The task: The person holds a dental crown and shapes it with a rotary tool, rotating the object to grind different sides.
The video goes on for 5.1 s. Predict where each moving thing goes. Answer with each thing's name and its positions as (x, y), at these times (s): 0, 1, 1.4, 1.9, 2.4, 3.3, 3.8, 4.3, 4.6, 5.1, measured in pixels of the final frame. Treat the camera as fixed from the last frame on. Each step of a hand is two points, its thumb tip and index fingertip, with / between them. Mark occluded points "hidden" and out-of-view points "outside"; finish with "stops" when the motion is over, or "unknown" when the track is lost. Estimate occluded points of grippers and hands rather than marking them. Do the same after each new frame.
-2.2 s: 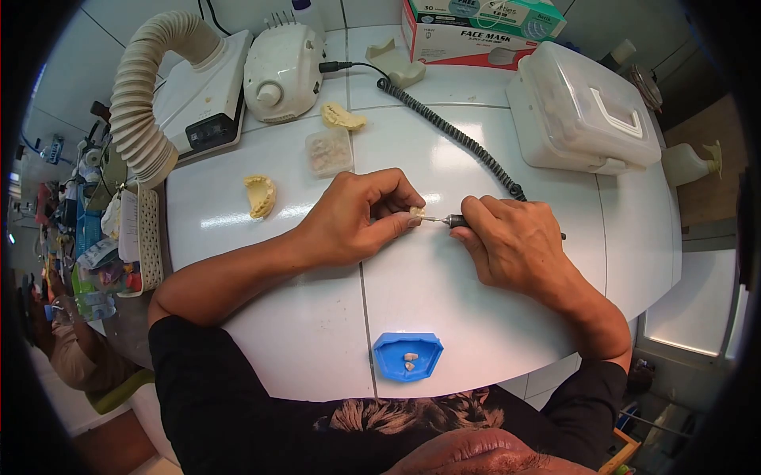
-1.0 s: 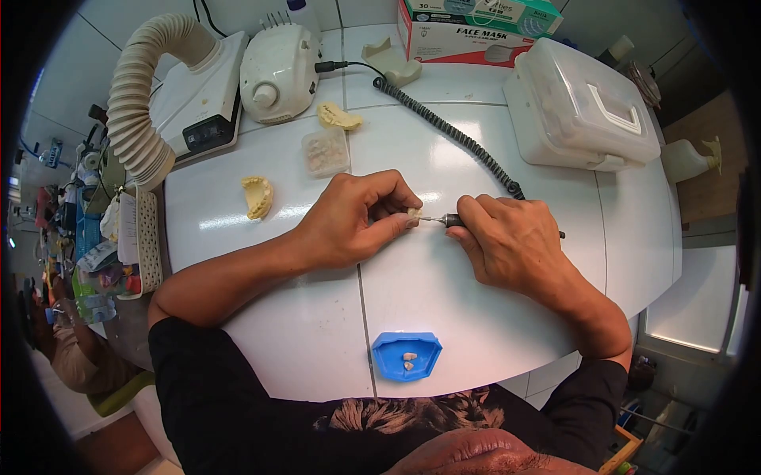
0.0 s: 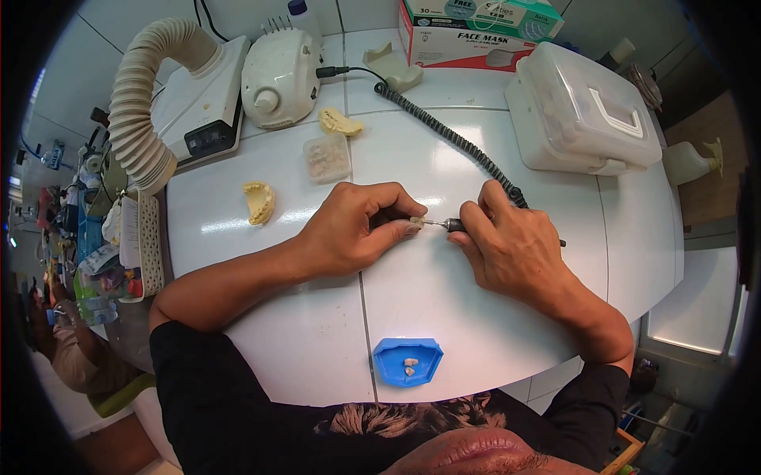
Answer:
left hand: (410, 229)/(418, 216) (412, 231)/(415, 217) (412, 230)/(413, 218) (409, 228)/(412, 216) (406, 223)/(426, 208) (407, 227)/(430, 202) (409, 228)/(428, 205) (412, 230)/(419, 208) stops

